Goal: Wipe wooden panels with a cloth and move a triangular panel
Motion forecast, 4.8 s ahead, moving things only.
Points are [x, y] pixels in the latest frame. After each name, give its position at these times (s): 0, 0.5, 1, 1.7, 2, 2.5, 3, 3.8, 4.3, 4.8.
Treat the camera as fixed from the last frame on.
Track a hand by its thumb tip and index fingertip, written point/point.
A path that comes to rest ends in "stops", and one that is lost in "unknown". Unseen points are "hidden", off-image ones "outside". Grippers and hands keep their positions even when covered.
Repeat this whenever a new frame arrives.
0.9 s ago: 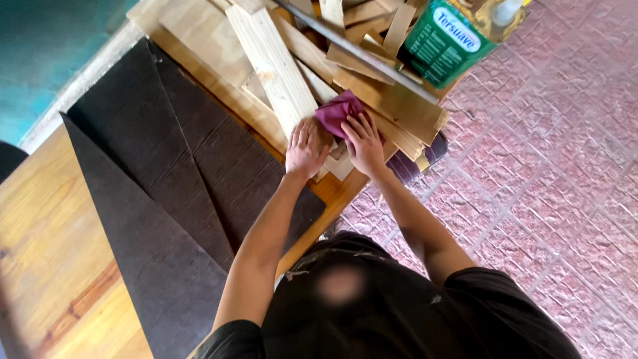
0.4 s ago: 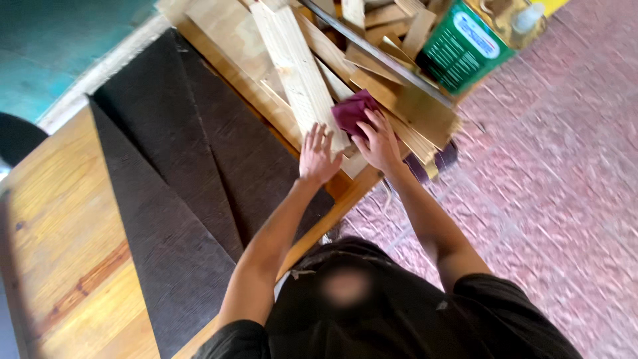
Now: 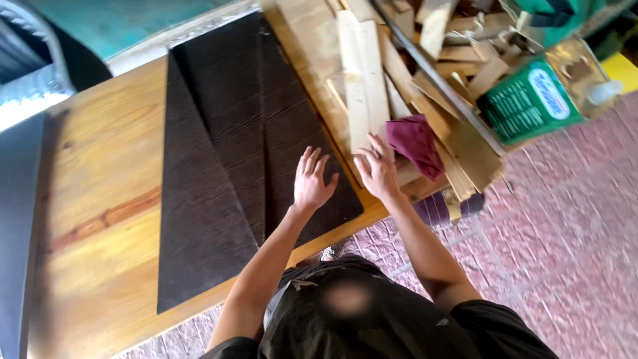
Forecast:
dark triangular wooden panel: [18, 209] [18, 209] [18, 209] [18, 209] [18, 209] [18, 209] [18, 209] [21, 198] [11, 198] [31, 188]
left hand: [337, 175]/[329, 155] [249, 219]/[235, 207] [195, 261]/[179, 251] [173, 258]/[152, 249] [166, 256]/[146, 249] [107, 277]/[86, 269] [31, 300]/[7, 295] [32, 320]/outside [17, 321]/outside [7, 322]/outside
right hand: [355, 157]/[358, 148] [279, 197]/[280, 189] [219, 241]/[221, 232] [188, 235]/[190, 226] [171, 237]/[175, 229] [113, 257]/[118, 247] [65, 267]/[72, 257] [24, 251]/[34, 247] [11, 250]/[36, 256] [19, 234]/[56, 236]

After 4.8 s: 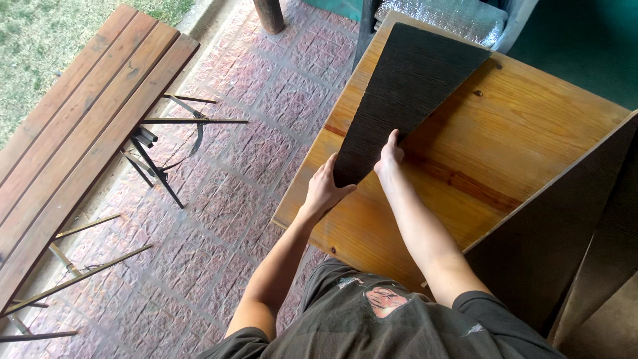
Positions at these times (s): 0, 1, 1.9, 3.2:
dark triangular wooden panel: [406, 92] [439, 105] [494, 120] [505, 133]
left hand: [355, 188]/[335, 153] [396, 135]/[386, 147] [459, 156]/[435, 167] [470, 160]/[446, 167]
right hand: [396, 128]/[390, 143] [424, 141]/[421, 152] [481, 175]/[502, 174] [464, 184]/[484, 173]

